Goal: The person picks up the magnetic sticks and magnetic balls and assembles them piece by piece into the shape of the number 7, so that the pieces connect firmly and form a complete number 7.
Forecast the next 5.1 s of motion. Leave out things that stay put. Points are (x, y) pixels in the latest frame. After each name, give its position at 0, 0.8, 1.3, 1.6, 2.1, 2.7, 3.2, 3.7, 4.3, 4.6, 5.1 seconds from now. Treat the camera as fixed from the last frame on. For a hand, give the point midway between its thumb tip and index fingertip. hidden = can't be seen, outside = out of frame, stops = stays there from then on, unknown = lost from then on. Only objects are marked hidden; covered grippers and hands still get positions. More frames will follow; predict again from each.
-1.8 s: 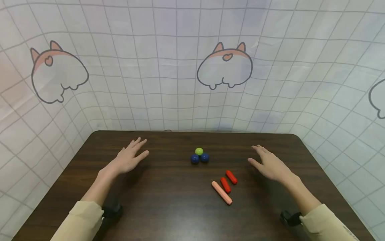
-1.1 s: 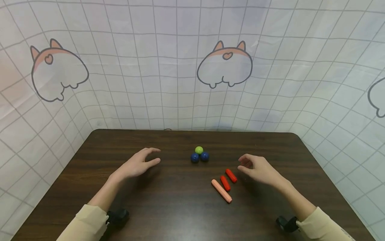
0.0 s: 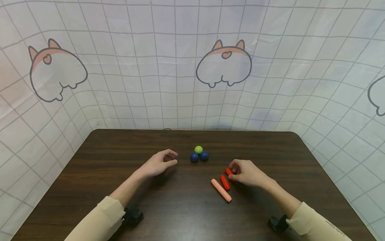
short red magnetic stick: (230, 173) (230, 172) (228, 169) (225, 168) (221, 166) (217, 165) (215, 164) (210, 163) (207, 165) (205, 166) (202, 168)
blue magnetic ball: (194, 157) (194, 157) (194, 157) (195, 156) (195, 156) (194, 157) (191, 160) (191, 163) (191, 166) stops
left hand: (177, 157) (187, 154) (191, 153) (194, 153) (195, 154) (194, 155) (193, 159) (192, 162) (192, 165) stops
right hand: (227, 171) (228, 171) (225, 168) (223, 167) (219, 165) (215, 163) (213, 163) (209, 162) (206, 163) (203, 164) (201, 166)

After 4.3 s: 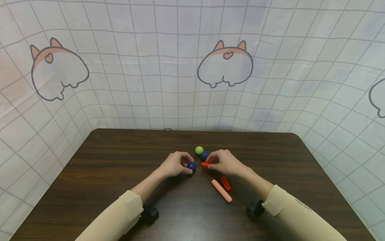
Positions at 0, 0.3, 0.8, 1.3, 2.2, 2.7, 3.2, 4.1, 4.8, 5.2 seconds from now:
right hand: (206, 164) (204, 165) (201, 166) (202, 167) (207, 156) (204, 152) (202, 153) (204, 154) (208, 155) (209, 156)

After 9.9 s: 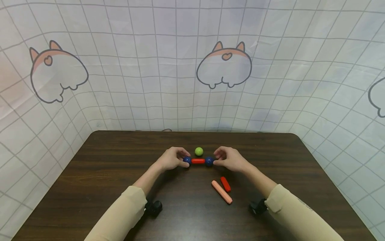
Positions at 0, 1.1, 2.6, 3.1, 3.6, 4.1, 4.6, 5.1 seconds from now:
short red magnetic stick: (226, 184) (226, 184) (226, 179) (225, 177) (220, 174) (211, 175) (204, 177) (198, 182)
right hand: (213, 157) (221, 173) (222, 177) (220, 173) (214, 171) (206, 171) (199, 174) (193, 178)

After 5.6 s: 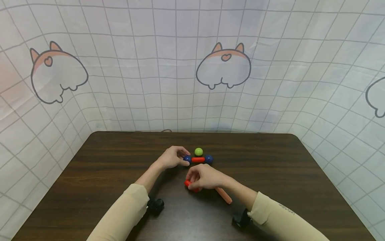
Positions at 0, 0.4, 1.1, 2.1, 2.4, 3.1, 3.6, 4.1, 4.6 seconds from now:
short red magnetic stick: (192, 186) (189, 189) (186, 192) stops
right hand: (188, 182) (185, 185) (183, 188) (192, 183) (200, 179) (212, 176) (215, 181) (215, 184) (216, 185)

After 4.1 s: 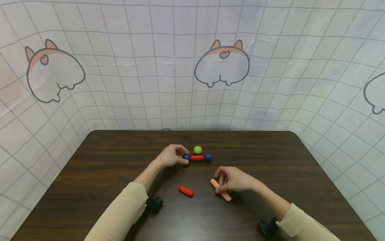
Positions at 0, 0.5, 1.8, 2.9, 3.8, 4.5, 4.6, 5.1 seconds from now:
long pink magnetic stick: (221, 190) (221, 190) (213, 179) (208, 173) (206, 169) stops
right hand: (214, 182) (215, 183) (209, 170) (208, 165) (206, 162) stops

